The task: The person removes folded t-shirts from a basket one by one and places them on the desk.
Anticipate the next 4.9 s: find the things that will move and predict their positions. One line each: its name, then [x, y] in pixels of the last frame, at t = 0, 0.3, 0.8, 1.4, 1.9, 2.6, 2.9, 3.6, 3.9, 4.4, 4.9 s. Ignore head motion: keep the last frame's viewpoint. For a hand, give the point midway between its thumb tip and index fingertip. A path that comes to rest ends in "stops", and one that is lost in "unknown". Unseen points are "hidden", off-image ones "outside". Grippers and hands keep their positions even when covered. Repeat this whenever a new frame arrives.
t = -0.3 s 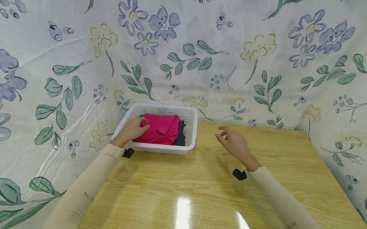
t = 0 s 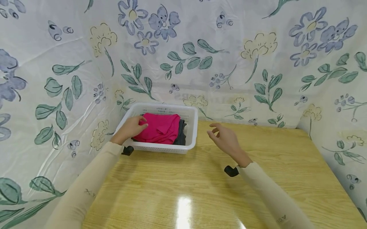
folded pink t-shirt: [158, 128] [158, 128] [158, 128] [158, 128] [156, 129] [157, 129] [157, 128] [158, 126] [160, 124] [167, 121] [177, 120]
left hand: [139, 123] [139, 122] [136, 120] [136, 121] [136, 120] [140, 125] [139, 125] [139, 122] [142, 119] [148, 117] [157, 116]
right hand: [199, 128] [189, 126] [174, 125] [163, 127] [163, 125] [157, 127] [158, 128] [160, 125] [163, 123] [170, 120] [180, 119]

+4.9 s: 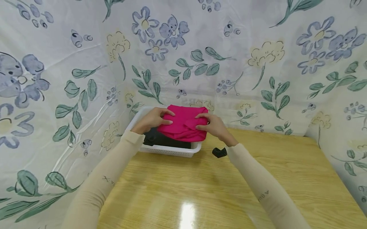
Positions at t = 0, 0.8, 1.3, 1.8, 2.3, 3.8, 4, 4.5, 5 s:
folded pink t-shirt: [183, 123] [203, 123] [217, 126] [225, 130] [229, 133] [226, 140] stops
left hand: [165, 119] [183, 118] [196, 121] [205, 126] [208, 129] [205, 134] [206, 133] [209, 135] [210, 127]
right hand: [186, 123] [206, 123] [218, 126] [226, 130] [229, 132] [225, 137] [225, 138] [229, 136] [224, 130]

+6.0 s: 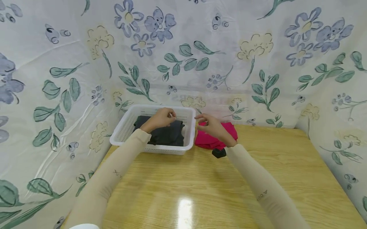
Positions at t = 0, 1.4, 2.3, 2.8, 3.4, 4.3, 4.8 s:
folded dark gray t-shirt: [161, 132] [161, 132] [155, 130] [156, 131] [155, 130] [158, 125] [166, 122]
left hand: [167, 119] [137, 122] [137, 126] [138, 128] [136, 128] [138, 120] [144, 118]
right hand: [186, 123] [160, 132] [161, 127] [159, 131] [158, 131] [163, 122] [171, 119]

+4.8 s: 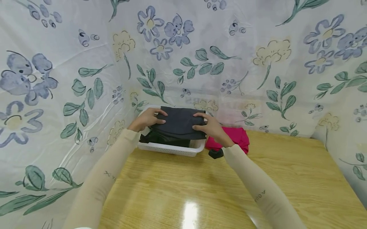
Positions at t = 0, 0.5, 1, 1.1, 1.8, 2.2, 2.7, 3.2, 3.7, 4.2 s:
folded dark gray t-shirt: [179, 123] [187, 122] [197, 121] [199, 121] [214, 123] [221, 124] [232, 126] [241, 129] [252, 134] [263, 136]
left hand: [157, 118] [164, 117] [173, 116] [175, 116] [189, 117] [196, 119] [206, 121] [215, 123] [225, 127] [236, 130]
right hand: [184, 121] [192, 121] [201, 120] [204, 120] [219, 122] [226, 123] [237, 126] [247, 129] [257, 133] [268, 136]

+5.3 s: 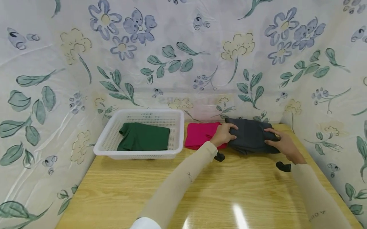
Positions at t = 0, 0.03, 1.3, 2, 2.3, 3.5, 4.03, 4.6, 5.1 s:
left hand: [227, 132] [227, 132] [224, 139] [222, 137] [221, 134] [187, 123] [170, 122] [152, 121] [138, 121]
right hand: [253, 135] [253, 135] [253, 137] [252, 132] [243, 129] [206, 125] [187, 126] [168, 129] [156, 132]

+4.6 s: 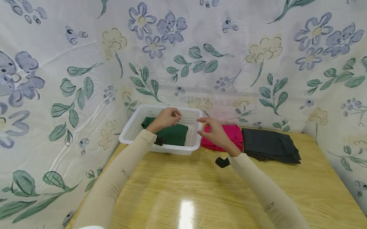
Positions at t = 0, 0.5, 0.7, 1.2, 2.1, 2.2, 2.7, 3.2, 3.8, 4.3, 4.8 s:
folded dark green t-shirt: [166, 133] [166, 133] [166, 133] [166, 133] [166, 133] [166, 133] [164, 131] [164, 132] [165, 131] [166, 127] [171, 124]
left hand: [173, 117] [159, 116] [155, 116] [149, 117] [146, 124] [146, 125] [146, 126] [149, 126] [150, 126] [150, 120] [153, 119]
right hand: [188, 126] [176, 128] [174, 128] [169, 131] [165, 136] [165, 136] [165, 138] [166, 134] [166, 130] [169, 124] [175, 121]

